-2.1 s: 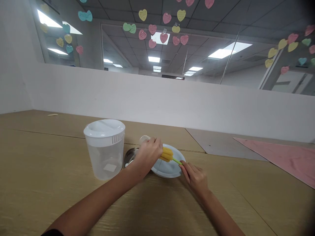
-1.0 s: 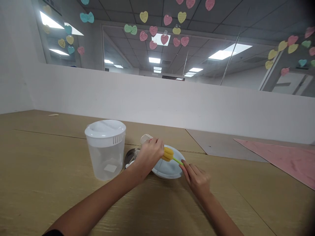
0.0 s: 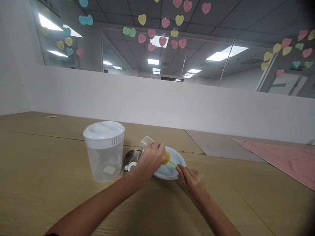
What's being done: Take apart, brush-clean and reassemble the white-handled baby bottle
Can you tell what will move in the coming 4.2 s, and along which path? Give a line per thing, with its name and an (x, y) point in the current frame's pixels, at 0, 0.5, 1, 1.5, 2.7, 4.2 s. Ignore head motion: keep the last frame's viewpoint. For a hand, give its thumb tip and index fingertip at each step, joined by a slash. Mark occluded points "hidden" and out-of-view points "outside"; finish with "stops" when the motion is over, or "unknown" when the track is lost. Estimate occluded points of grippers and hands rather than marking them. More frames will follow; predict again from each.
clear baby bottle with white handles: (151, 146) (151, 146) (153, 146) (148, 146) (159, 209) (149, 192)
yellow sponge brush with green handle: (174, 165) (175, 163) (176, 166) (173, 161) (185, 157) (183, 174)
left hand: (155, 153)/(158, 155) (157, 152)/(159, 155) (159, 154)/(161, 155) (150, 149)/(155, 142) (160, 210)/(165, 200) (152, 202)/(144, 171)
right hand: (178, 168)/(179, 167) (179, 167)/(180, 165) (178, 169)/(178, 167) (178, 167)/(178, 163) (188, 162)/(187, 164) (172, 136)/(170, 137)

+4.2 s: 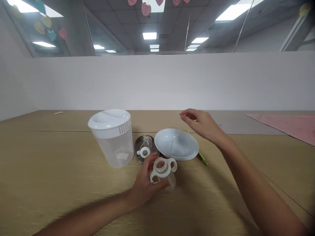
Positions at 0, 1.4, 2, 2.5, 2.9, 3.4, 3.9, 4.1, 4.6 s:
thin wire straw brush: (172, 145) (170, 151) (186, 126) (190, 126) (191, 127) (193, 129) (191, 130) stops
white screw collar ring: (145, 152) (145, 152) (145, 152) (145, 152) (149, 154) (149, 153) (150, 155) (151, 154) (153, 155)
left hand: (169, 183)/(157, 155) (169, 182)/(163, 157) (170, 185)/(162, 155) (150, 156)/(150, 146) (151, 156)/(153, 150) (150, 158)/(151, 147) (150, 156)/(154, 151) (151, 156)/(153, 151) (153, 160)/(152, 147)
right hand: (184, 117)/(181, 119) (172, 150)/(170, 151) (172, 123)/(179, 136) (175, 122)/(182, 135) (176, 122)/(182, 134) (176, 122)/(182, 135) (176, 123)/(181, 135) stops

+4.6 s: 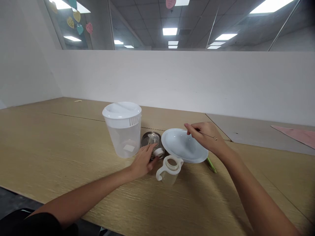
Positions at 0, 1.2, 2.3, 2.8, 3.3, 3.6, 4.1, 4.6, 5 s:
thin wire straw brush: (202, 134) (199, 135) (192, 137) (191, 137) (189, 137) stops
left hand: (158, 157)/(159, 145) (159, 161)/(156, 144) (160, 161)/(163, 147) (160, 161)/(163, 150) (160, 162)/(163, 153) (160, 162)/(162, 153) (160, 162)/(161, 154) (158, 157)/(159, 149) (153, 153)/(157, 148)
right hand: (186, 125)/(190, 138) (186, 126)/(189, 138) (180, 129)/(184, 140) (180, 129)/(183, 141) stops

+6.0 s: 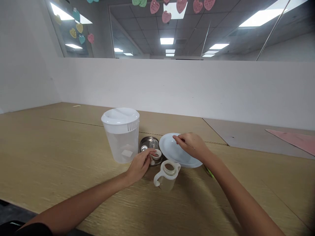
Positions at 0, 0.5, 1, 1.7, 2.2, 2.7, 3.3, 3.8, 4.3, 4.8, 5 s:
thin wire straw brush: (185, 142) (184, 141) (192, 141) hidden hidden (230, 116) (210, 121) (202, 130) hidden hidden hidden
clear silicone nipple with straw: (145, 148) (149, 145) (174, 134) (179, 129) (176, 128) (181, 135) (182, 137) (182, 138) (186, 140) (185, 142) (182, 143)
left hand: (151, 156)/(157, 153) (153, 154)/(156, 154) (170, 155)/(176, 158) (180, 131)/(179, 136) (177, 130)/(178, 131) (180, 138)/(180, 141) (181, 139)/(181, 144) (181, 141)/(182, 145) (184, 142)/(184, 150) (183, 144)/(182, 150) (181, 144)/(180, 151)
right hand: (175, 136)/(180, 147) (174, 136)/(178, 146) (173, 133)/(173, 147) (175, 133)/(177, 143) (187, 132)/(178, 130) (208, 114)/(196, 127) (190, 123)/(187, 136) (194, 127)/(190, 139) (187, 133)/(186, 146) (186, 136)/(185, 148) (182, 135)/(182, 146)

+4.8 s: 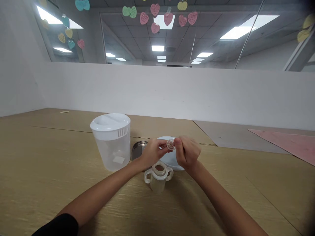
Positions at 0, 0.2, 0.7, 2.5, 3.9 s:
thin wire straw brush: hidden hidden hidden (210, 131) (177, 154)
left hand: (173, 146)/(173, 152) (171, 147)/(171, 153) (170, 146)/(169, 151) (165, 145)/(169, 145) (160, 150)/(162, 157)
right hand: (175, 139)/(175, 151) (172, 138)/(172, 149) (169, 136)/(175, 149) (254, 113)/(260, 141) (181, 135)/(185, 141)

